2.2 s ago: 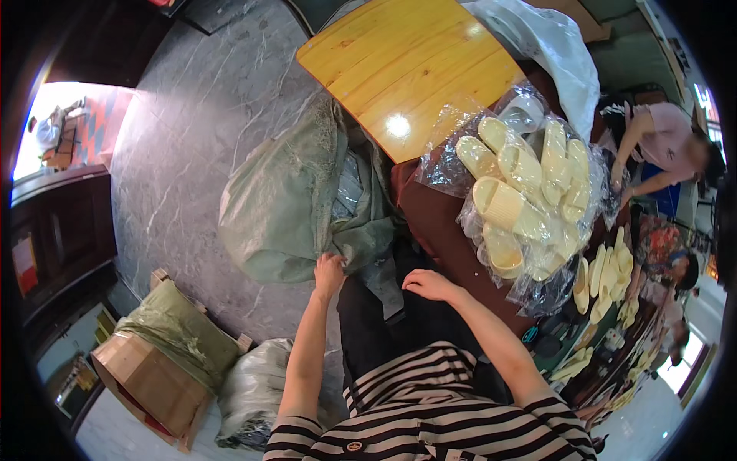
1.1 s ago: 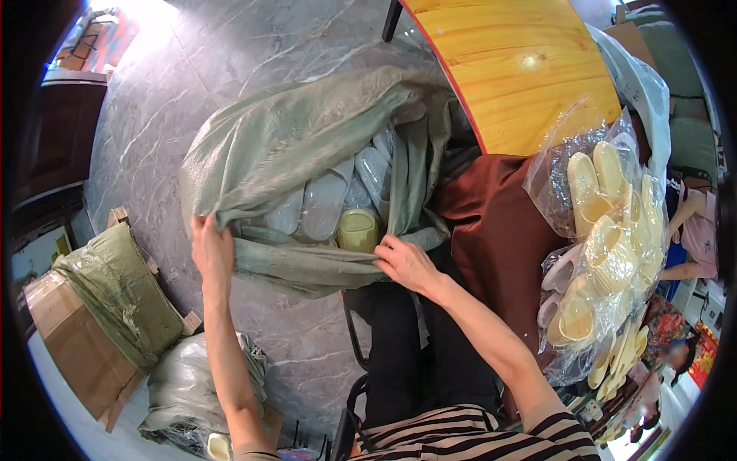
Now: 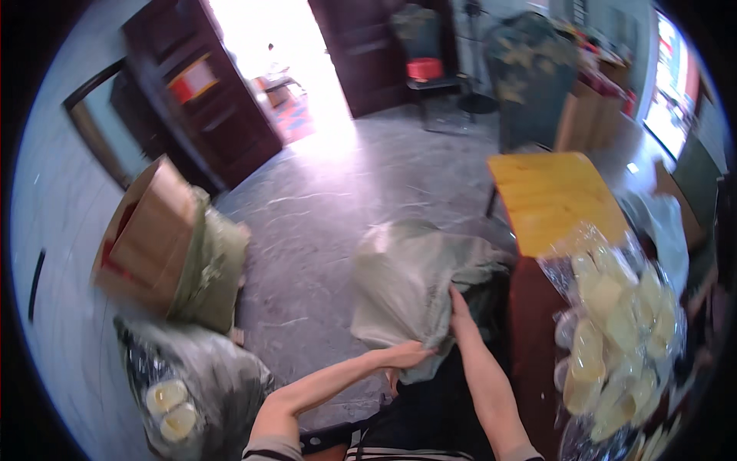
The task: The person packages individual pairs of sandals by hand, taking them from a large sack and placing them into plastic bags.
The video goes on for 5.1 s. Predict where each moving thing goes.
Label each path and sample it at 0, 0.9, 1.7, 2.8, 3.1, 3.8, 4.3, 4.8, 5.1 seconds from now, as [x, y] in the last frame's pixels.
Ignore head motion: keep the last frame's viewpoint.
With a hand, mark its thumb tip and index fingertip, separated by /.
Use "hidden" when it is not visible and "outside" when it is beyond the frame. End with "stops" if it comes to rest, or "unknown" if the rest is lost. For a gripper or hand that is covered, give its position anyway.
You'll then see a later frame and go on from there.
green woven sack: [417, 288] [401, 283] [413, 283] [405, 297] [420, 295] [423, 304] [421, 292] stops
bagged pair of grey sandals: hidden hidden hidden [473, 268] [473, 268] [473, 268] [466, 284] [465, 284] [455, 283]
left hand: [435, 349]/[429, 351] [424, 301]/[429, 275] [405, 263]/[408, 260] [365, 282]/[366, 281] [352, 262]/[360, 262] [365, 266]/[359, 261] [404, 299]/[388, 285] [414, 310]/[407, 299] [403, 317]/[406, 311]
right hand: [446, 281]/[430, 284] [440, 258]/[439, 256] [433, 264]/[437, 249] [424, 239]/[429, 230] [383, 330]/[387, 312] [391, 380]/[391, 372] [478, 313]/[501, 305] [441, 313]/[463, 313] [430, 322]/[449, 313]

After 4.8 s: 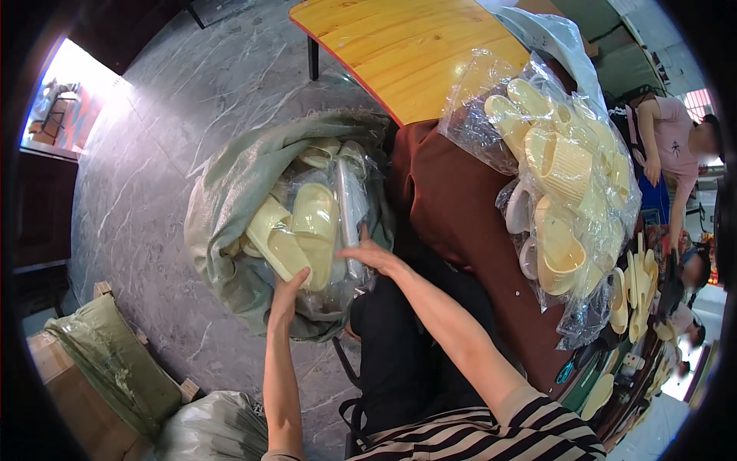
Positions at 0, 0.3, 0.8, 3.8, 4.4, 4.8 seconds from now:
pair of yellow sandals: [296, 236] [289, 244] [436, 304] [632, 347] [622, 357] [552, 391]
clear plastic bag: [299, 242] [285, 248] [374, 265] [602, 326] [585, 329] [518, 371]
bagged pair of grey sandals: [351, 213] [335, 223] [518, 280] [631, 293] stops
left hand: [305, 269]/[286, 254] [300, 285]/[295, 269] [353, 338]/[326, 299] [573, 377]/[584, 369] [563, 397]/[578, 387] [530, 421]/[541, 402]
right hand: [339, 251]/[362, 223] [337, 278]/[347, 241] [439, 364]/[447, 291] unknown

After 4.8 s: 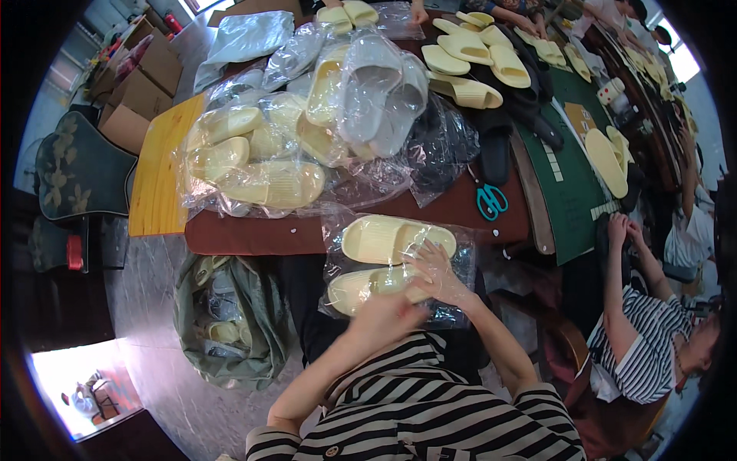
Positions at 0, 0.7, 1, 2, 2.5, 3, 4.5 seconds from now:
pair of yellow sandals: [389, 265] [390, 267] [382, 268] [553, 190] [541, 204] stops
clear plastic bag: [395, 267] [397, 268] [391, 268] [364, 270] [326, 288] [337, 300] [310, 344]
left hand: [417, 309]/[414, 280] [337, 260]/[342, 258] [327, 259]/[336, 260] [284, 281]/[296, 285] [270, 255]/[264, 251] [268, 256]/[265, 257] [294, 293]/[278, 277]
right hand: [411, 281]/[407, 257] [434, 263]/[456, 235] [421, 284]/[423, 254] [562, 215]/[576, 206] [390, 273]/[384, 250] [379, 306]/[362, 305] [337, 335]/[315, 315]

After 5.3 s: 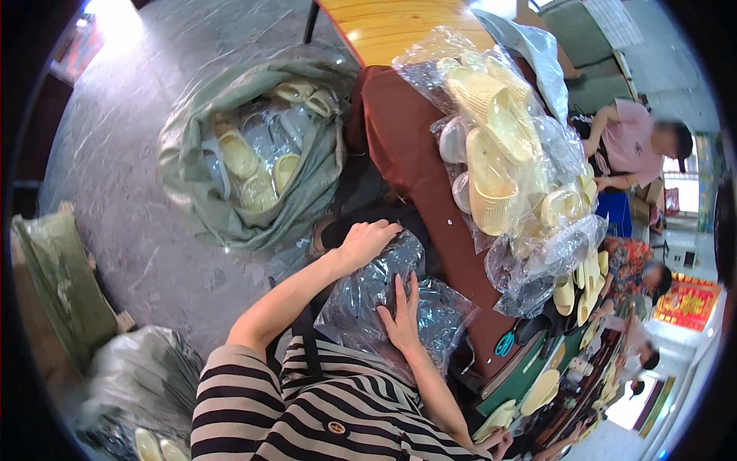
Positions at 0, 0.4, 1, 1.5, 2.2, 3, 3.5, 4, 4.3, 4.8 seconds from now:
clear plastic bag: [391, 302] [406, 312] [398, 295] [401, 303] [398, 315] stops
left hand: [391, 237]/[398, 227] [411, 252]/[409, 242] [424, 166]/[414, 166] [433, 185]/[435, 176] [426, 183]/[425, 175] [419, 181]/[415, 167] [420, 179]/[416, 167] [425, 180]/[422, 170] [426, 179]/[424, 169] [422, 183]/[419, 174]
right hand: [378, 309]/[398, 277] [389, 316]/[407, 286] [385, 305]/[398, 277] [391, 308]/[401, 273] [459, 266]/[443, 259] [461, 268]/[453, 257] [462, 267]/[455, 256] [467, 268]/[458, 255] stops

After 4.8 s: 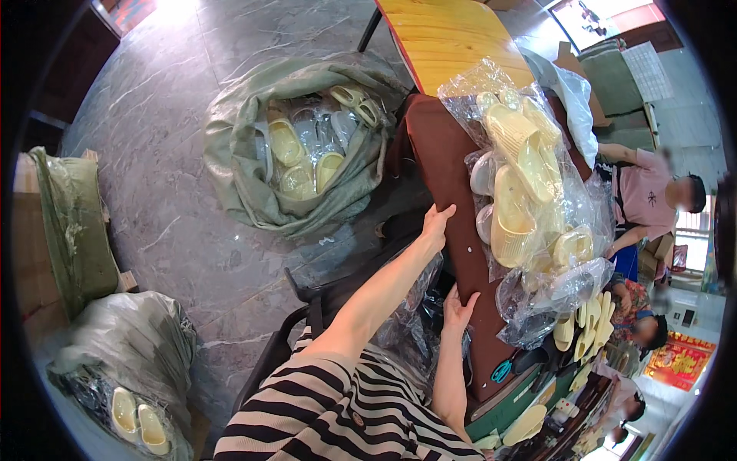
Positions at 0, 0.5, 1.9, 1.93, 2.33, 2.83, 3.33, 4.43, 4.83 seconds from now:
green woven sack: [302, 144] [302, 144] [302, 144] [302, 144] [302, 144] [302, 144] [302, 144] [302, 144] [276, 139]
table with brown cloth: [527, 213] [525, 228] [510, 231] [509, 234] [494, 218] [503, 219] [501, 217] [486, 216] [482, 221]
left hand: [454, 204]/[453, 196] [443, 215]/[443, 206] [410, 199]/[414, 200] [410, 197]/[413, 199] [399, 181]/[399, 186] [418, 211]/[416, 203] [419, 230]/[415, 220] [415, 189]/[421, 165] [281, 214]/[279, 201]
right hand: [480, 293]/[473, 281] [470, 300]/[463, 289] [449, 299]/[446, 290] [450, 300]/[447, 291] [461, 358]/[452, 346] [473, 374]/[473, 365] [471, 378]/[470, 371] [467, 374]/[462, 369] [467, 374]/[456, 364]

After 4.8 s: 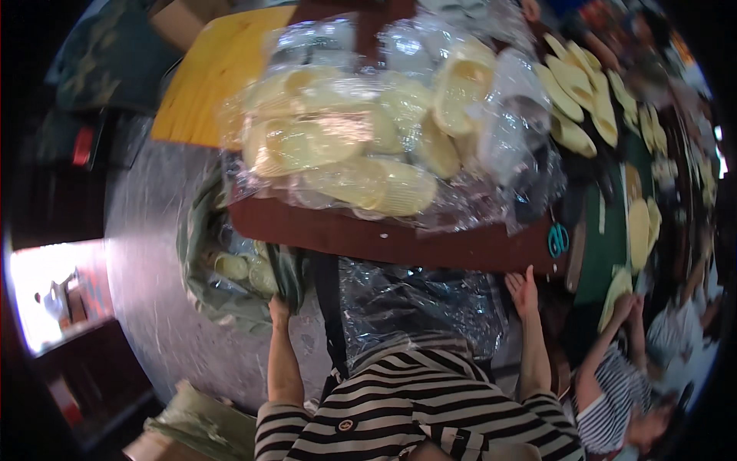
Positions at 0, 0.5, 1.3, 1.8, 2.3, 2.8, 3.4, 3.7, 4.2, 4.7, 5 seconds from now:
green woven sack: [236, 265] [248, 261] [256, 278] stops
clear plastic bag: [420, 309] [420, 309] [432, 328] [416, 345] [436, 349] [439, 334] [421, 390] stops
bagged pair of grey sandals: [514, 115] [514, 115] [514, 115] [514, 115] [514, 115] [534, 129] [463, 256] [418, 281] [430, 273] [430, 276] [433, 280]
left hand: [286, 297]/[279, 290] [298, 288]/[293, 284] [394, 317]/[403, 292] [362, 298]/[366, 275] [348, 261]/[358, 244] [414, 290]/[424, 264] [406, 259]/[407, 238] [337, 256]/[360, 241] [377, 279]/[369, 253] [377, 276]/[370, 242] [351, 257]/[360, 253]
right hand: [530, 268]/[516, 265] [478, 354]/[461, 360] [511, 338]/[503, 341] [472, 335]/[467, 309] [504, 327]/[497, 312] [553, 137]/[541, 132] [552, 303]/[530, 297] [496, 330]/[470, 322] [494, 284]/[496, 263] [475, 305]/[482, 268] [478, 316]/[479, 290]

